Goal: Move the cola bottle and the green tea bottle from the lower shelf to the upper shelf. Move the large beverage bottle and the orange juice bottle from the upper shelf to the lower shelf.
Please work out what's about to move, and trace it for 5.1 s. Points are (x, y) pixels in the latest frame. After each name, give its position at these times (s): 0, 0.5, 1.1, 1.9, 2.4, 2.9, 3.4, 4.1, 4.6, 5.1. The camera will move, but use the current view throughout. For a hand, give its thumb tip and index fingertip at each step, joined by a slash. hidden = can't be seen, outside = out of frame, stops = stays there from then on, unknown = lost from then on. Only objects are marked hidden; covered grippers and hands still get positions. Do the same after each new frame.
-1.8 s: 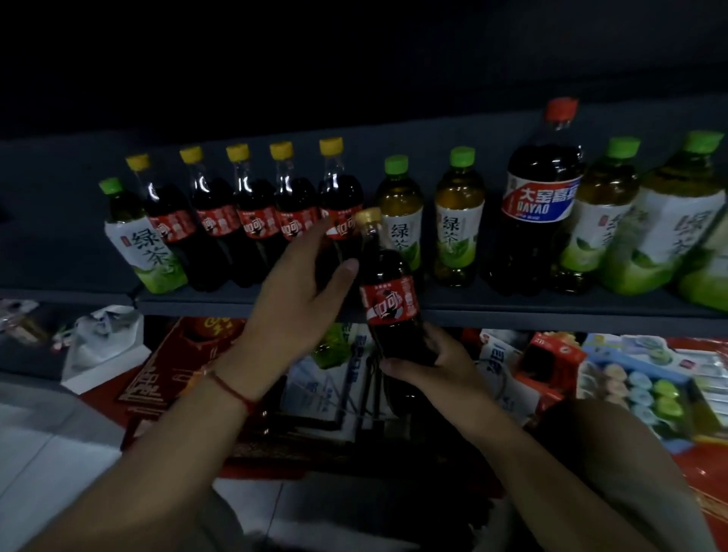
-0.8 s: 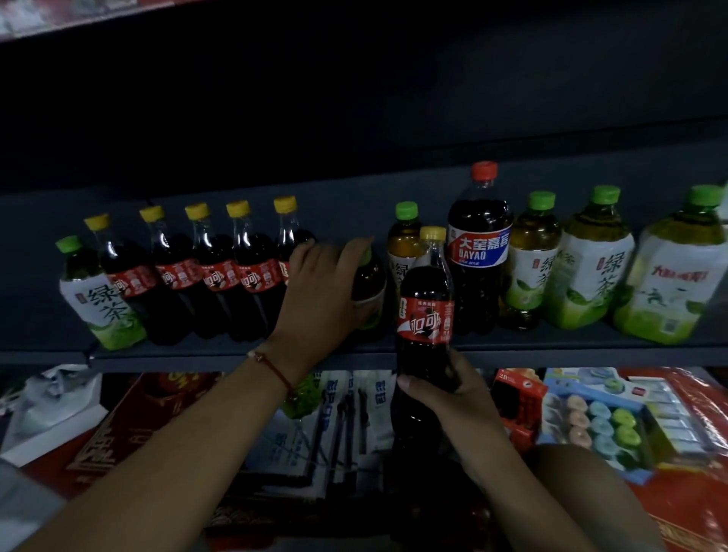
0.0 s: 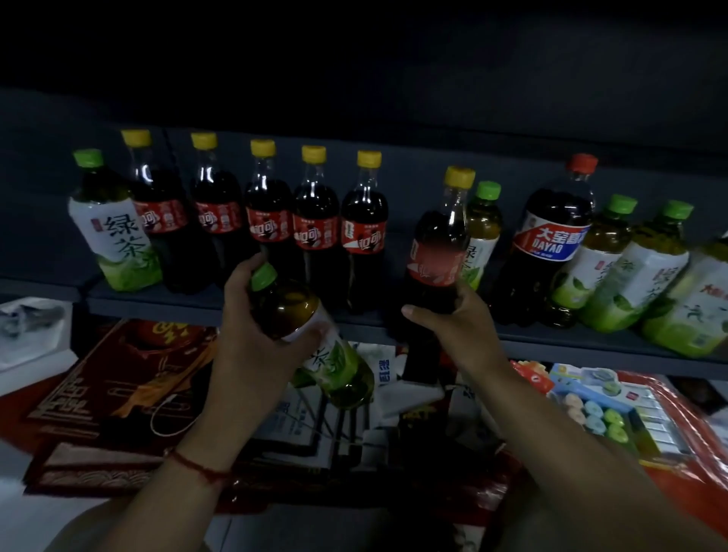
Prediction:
yellow-capped cola bottle: (437, 262) (413, 239) (413, 232) stops
small green tea bottle: (313, 337) (285, 337) (290, 194) outside outside stops
large red-capped Dayao dark soda bottle: hidden hidden outside outside outside outside outside outside (417, 256) (450, 328)
left hand: (324, 330)/(269, 256) (289, 323)/(229, 259) (300, 150)/outside unknown
right hand: (402, 308)/(422, 273) (383, 284)/(406, 259) (331, 297)/(334, 209) outside outside unknown

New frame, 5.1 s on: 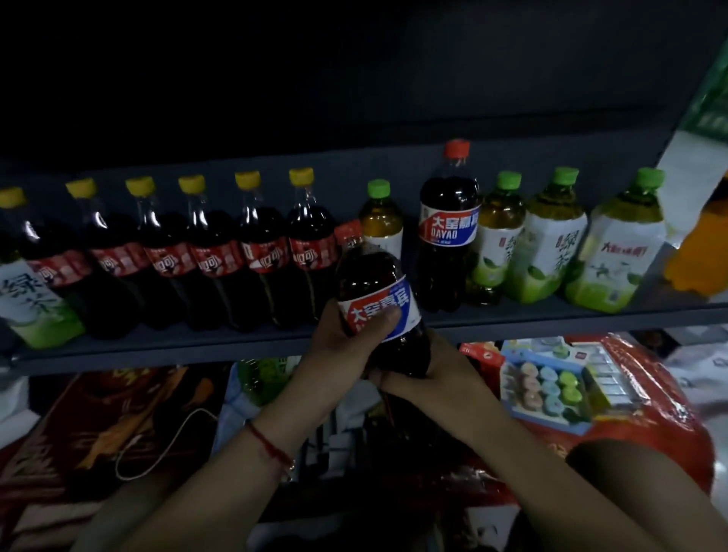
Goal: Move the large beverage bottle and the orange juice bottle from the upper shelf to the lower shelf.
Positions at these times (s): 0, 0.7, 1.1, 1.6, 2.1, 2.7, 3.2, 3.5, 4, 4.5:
small green tea bottle: (381, 228) (381, 228) (380, 266) (280, 316) (260, 310) (250, 215) outside outside outside outside
large red-capped Dayao dark soda bottle: (384, 324) (439, 312) (449, 303) (408, 268) (387, 236) (377, 212) stops
left hand: (396, 315)/(377, 289) (403, 247)/(364, 174) (403, 273)/(374, 220) (300, 307)/(234, 243) (258, 293)/(194, 233) (213, 172)/(112, 71) unknown
right hand: (370, 378)/(382, 323) (414, 348)/(439, 311) (419, 345)/(443, 309) (369, 318)/(386, 279) (350, 274)/(375, 244) (269, 320)/(264, 249) outside outside outside unknown

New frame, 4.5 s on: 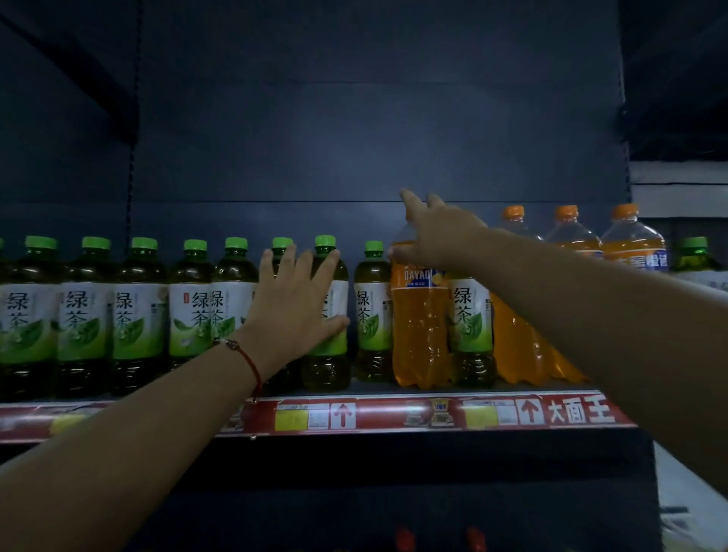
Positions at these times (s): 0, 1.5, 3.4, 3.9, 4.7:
Dayao orange drink bottle: (422, 302) outside outside outside outside
left hand: (352, 312)/(333, 242) outside outside unknown
right hand: (388, 254)/(403, 189) outside outside outside outside

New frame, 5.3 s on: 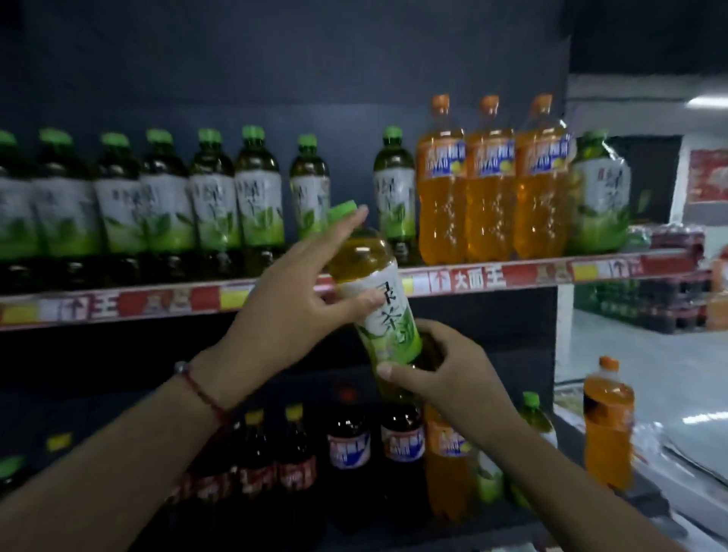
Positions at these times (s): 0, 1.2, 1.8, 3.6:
small green tea bottle: (378, 302) (343, 195) (351, 211) (351, 211)
Dayao orange drink bottle: (441, 182) (441, 182) (443, 190) (497, 516)
left hand: (389, 292)/(368, 200) (376, 202)/(356, 122) (407, 209)/(400, 134) (497, 490)/(487, 469)
right hand: (381, 370)/(393, 333) (405, 160)/(409, 113) (414, 146)/(429, 87) outside/(509, 501)

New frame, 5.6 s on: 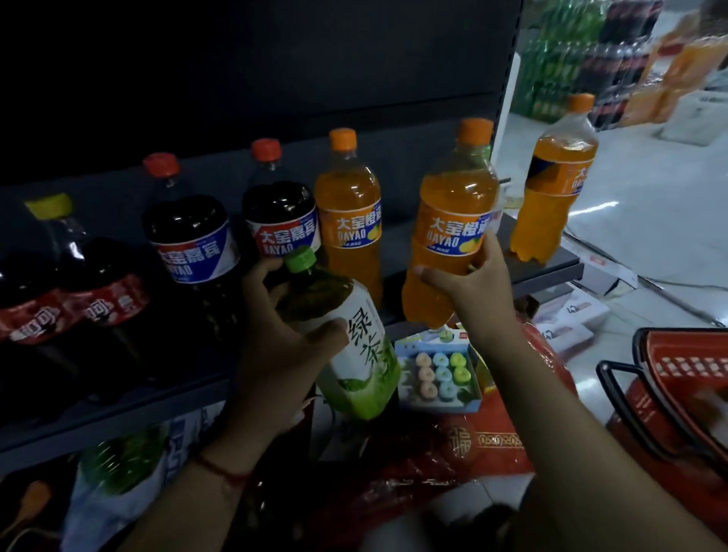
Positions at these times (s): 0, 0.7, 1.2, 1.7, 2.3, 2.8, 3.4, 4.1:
Dayao orange drink bottle: (453, 225) (412, 210) (406, 199) stops
right hand: (415, 269)/(454, 224) (405, 237)/(444, 206) (349, 406)/(361, 309) (355, 156)/(406, 6) unknown

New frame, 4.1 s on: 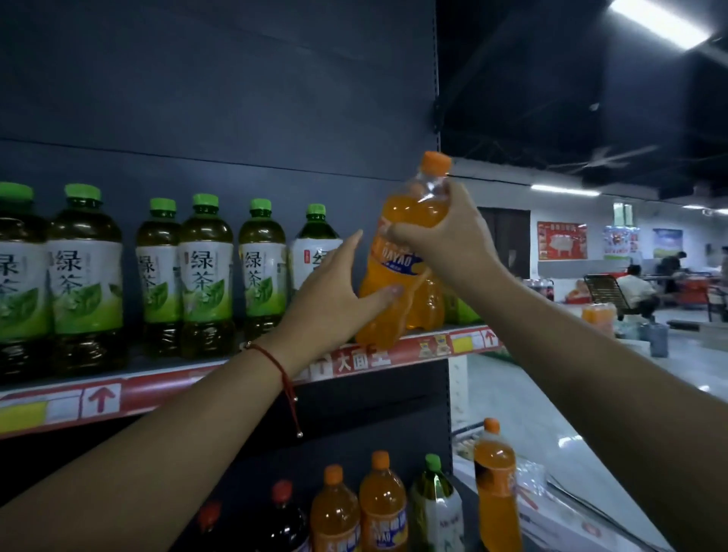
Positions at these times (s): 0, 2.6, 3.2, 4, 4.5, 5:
Dayao orange drink bottle: (403, 250) outside outside (426, 520) stops
large green tea bottle: (436, 509) (471, 551) outside outside outside (414, 434)
left hand: (407, 283)/(364, 226) outside/(453, 484) outside outside outside/(375, 511) (428, 455)/(391, 342)
right hand: (382, 225)/(423, 183) outside outside/(469, 548) outside/(436, 538) outside (409, 458)/(398, 438)

